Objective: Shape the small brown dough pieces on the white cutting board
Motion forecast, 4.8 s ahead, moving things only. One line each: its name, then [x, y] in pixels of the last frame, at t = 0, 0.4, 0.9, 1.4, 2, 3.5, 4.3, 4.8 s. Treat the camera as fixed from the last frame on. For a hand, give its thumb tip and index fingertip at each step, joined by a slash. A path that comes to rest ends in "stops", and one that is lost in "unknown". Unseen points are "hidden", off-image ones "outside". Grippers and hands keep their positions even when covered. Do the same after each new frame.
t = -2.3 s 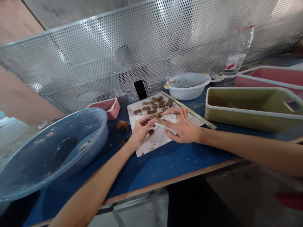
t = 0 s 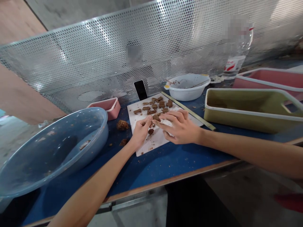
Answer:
small brown dough piece: [156, 118] [155, 119] [158, 118] [161, 122] [165, 132] stops
left hand: [153, 116]/[151, 127] [153, 116]/[151, 127] [155, 117]/[153, 129] [164, 125]/[163, 123] [167, 137]/[165, 131] [164, 137]/[162, 134] [152, 122]/[154, 122] [152, 122]/[154, 123]
right hand: [165, 128]/[152, 119] [167, 126]/[153, 116] [164, 121]/[159, 110] [164, 122]/[161, 120] [172, 122]/[163, 123] [164, 134]/[164, 132] [168, 136]/[162, 138] [168, 135]/[160, 134]

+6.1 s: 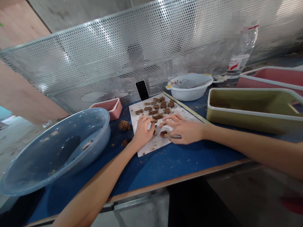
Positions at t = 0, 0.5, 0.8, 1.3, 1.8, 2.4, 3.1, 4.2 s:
left hand: [153, 123]/[156, 124] [153, 123]/[156, 124] [153, 123]/[156, 124] [153, 123]/[156, 124] [153, 123]/[156, 124] [151, 121]/[153, 118] [129, 116]/[129, 113] [132, 117]/[130, 114]
right hand: [170, 139]/[163, 140] [169, 137]/[163, 137] [169, 138]/[160, 134] [168, 139]/[162, 136] [168, 137]/[165, 135] [166, 130]/[160, 127] [143, 125]/[139, 113] [146, 126]/[139, 118]

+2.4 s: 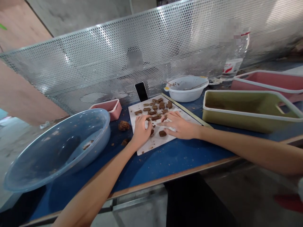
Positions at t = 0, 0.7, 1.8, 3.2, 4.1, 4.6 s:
left hand: [150, 121]/[152, 118] [129, 117]/[129, 113] [131, 118]/[130, 114] [136, 118]/[135, 114] stops
right hand: [165, 130]/[158, 127] [143, 125]/[139, 114] [145, 126]/[138, 118] [164, 135]/[165, 131] [165, 135]/[160, 133] [168, 135]/[163, 136]

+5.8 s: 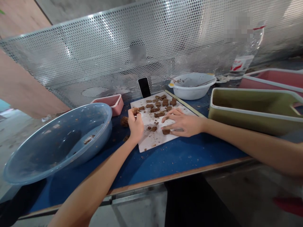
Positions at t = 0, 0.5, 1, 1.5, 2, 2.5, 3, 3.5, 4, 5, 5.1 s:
small brown dough piece: [166, 131] [166, 131] [165, 131] [167, 131] [167, 131] [168, 131] [167, 131] [167, 131] [167, 123] [164, 118] [165, 118]
left hand: [138, 114]/[138, 110] [139, 115]/[139, 111] [139, 115]/[139, 111] [139, 115]/[138, 111] [139, 115]/[139, 111] [139, 115]/[139, 111] [139, 115]/[139, 111] [139, 115]/[139, 112] [161, 122]/[161, 121] [163, 118]/[162, 122] [164, 119]/[163, 123]
right hand: [171, 132]/[163, 132] [171, 134]/[162, 132] [172, 131]/[162, 129] [172, 130]/[165, 129] [168, 135]/[166, 129] [166, 133]/[168, 131] [166, 134]/[169, 131] [167, 135]/[168, 132] [164, 124]/[167, 121] [166, 118]/[162, 112] [167, 118]/[162, 113]

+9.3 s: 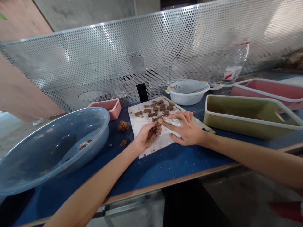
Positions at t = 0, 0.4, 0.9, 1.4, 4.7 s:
right hand: [170, 131]/[161, 119] [171, 132]/[161, 120] [171, 132]/[161, 121] [171, 132]/[161, 120] [167, 115]/[162, 105]

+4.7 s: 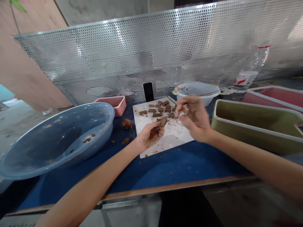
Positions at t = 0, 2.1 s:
right hand: [173, 117]/[169, 106] [171, 120]/[165, 124]

